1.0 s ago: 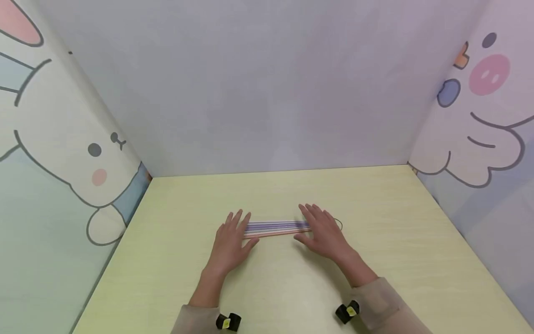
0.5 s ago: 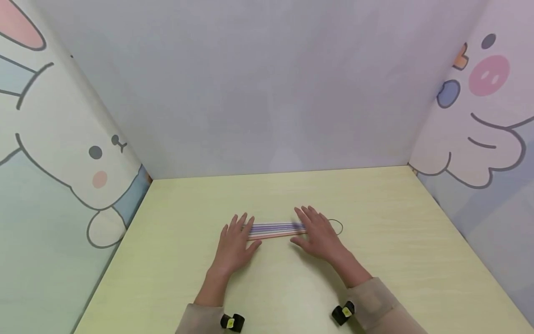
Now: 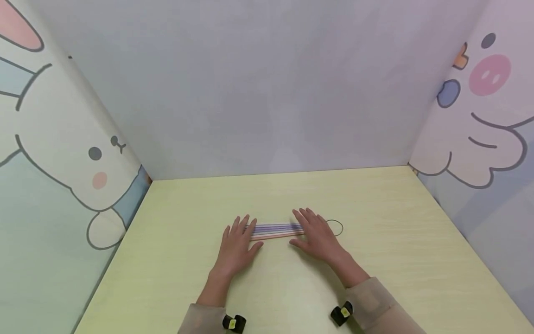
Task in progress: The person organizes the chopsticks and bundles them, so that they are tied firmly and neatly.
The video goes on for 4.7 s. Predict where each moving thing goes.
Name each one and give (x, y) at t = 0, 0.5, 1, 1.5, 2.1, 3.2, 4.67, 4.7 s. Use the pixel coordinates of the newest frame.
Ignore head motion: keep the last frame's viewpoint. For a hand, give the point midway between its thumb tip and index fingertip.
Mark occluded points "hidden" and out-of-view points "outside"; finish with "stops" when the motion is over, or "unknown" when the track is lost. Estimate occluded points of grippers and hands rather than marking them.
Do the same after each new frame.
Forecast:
right hand: (293, 228) (291, 230) (287, 233) (285, 231) (286, 234) stops

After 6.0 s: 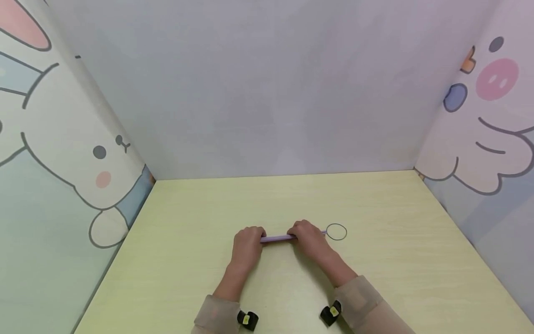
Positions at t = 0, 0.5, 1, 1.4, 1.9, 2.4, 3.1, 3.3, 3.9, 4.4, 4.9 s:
bundle of pastel chopsticks: (280, 238) (281, 239) (281, 240) (281, 241) (281, 242) (278, 237) (271, 230) (272, 229) (271, 231) stops
left hand: (261, 242) (261, 243) (260, 246) (262, 245) (258, 245) (256, 239) (248, 228) (251, 226) (252, 231) (251, 229) (247, 229)
right hand: (291, 241) (292, 239) (293, 240) (292, 240) (293, 242) (291, 240) (303, 213) (307, 206) (310, 203) (303, 208) (297, 221)

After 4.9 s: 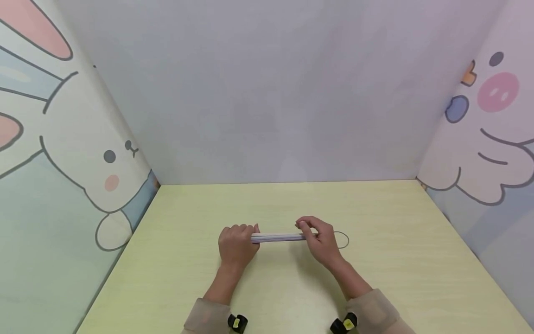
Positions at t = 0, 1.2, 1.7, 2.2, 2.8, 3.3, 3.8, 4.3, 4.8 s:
bundle of pastel chopsticks: (270, 238) (269, 237) (268, 238) (269, 238) (269, 239) (267, 238) (265, 233) (263, 227) (264, 219)
thin black elastic band: (340, 239) (340, 239) (340, 239) (336, 240) (336, 239) (329, 222) (323, 215) (312, 223) (303, 225)
left hand: (251, 234) (246, 236) (247, 238) (248, 238) (249, 238) (247, 236) (245, 232) (242, 225) (241, 220)
right hand: (301, 226) (334, 225) (338, 228) (338, 233) (339, 233) (334, 224) (326, 219) (318, 223) (304, 246)

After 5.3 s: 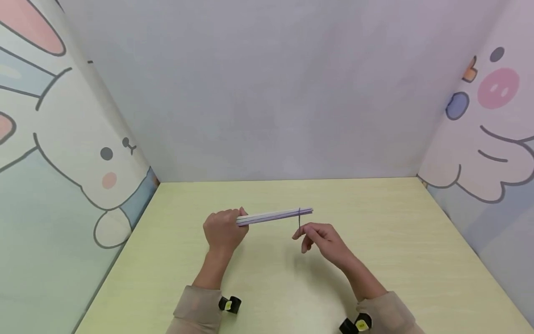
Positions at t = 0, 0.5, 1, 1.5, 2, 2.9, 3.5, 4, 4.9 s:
thin black elastic band: (300, 221) (292, 225) (298, 215) (296, 216) (299, 219) (309, 224) (306, 221) (305, 221) (305, 210)
right hand: (300, 237) (283, 256) (310, 224) (295, 224) (307, 222) (306, 229) (296, 232) (295, 236) (312, 220)

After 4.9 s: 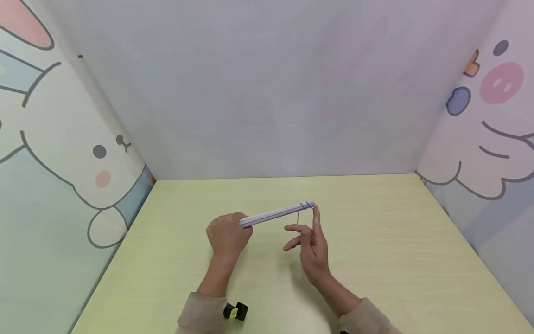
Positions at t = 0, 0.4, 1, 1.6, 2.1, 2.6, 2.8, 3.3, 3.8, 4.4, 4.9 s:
bundle of pastel chopsticks: (262, 217) (260, 217) (263, 222) (263, 225) (261, 228) (261, 225) (259, 225) (257, 225) (260, 227) (261, 225) (264, 229)
thin black elastic band: (304, 209) (299, 209) (303, 215) (306, 221) (303, 228) (303, 225) (302, 224) (298, 224) (298, 225) (296, 224) (294, 229)
right hand: (311, 219) (298, 218) (309, 216) (309, 221) (303, 232) (303, 230) (301, 230) (301, 227) (301, 230) (299, 229) (292, 235)

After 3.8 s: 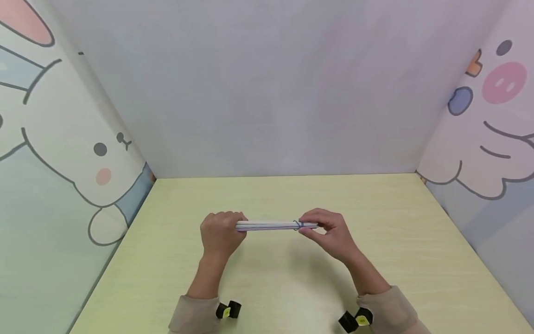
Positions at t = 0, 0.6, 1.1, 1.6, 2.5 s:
bundle of pastel chopsticks: (260, 225) (261, 224) (265, 228) (264, 225) (271, 227)
left hand: (237, 222) (238, 222) (242, 223) (242, 221) (248, 222)

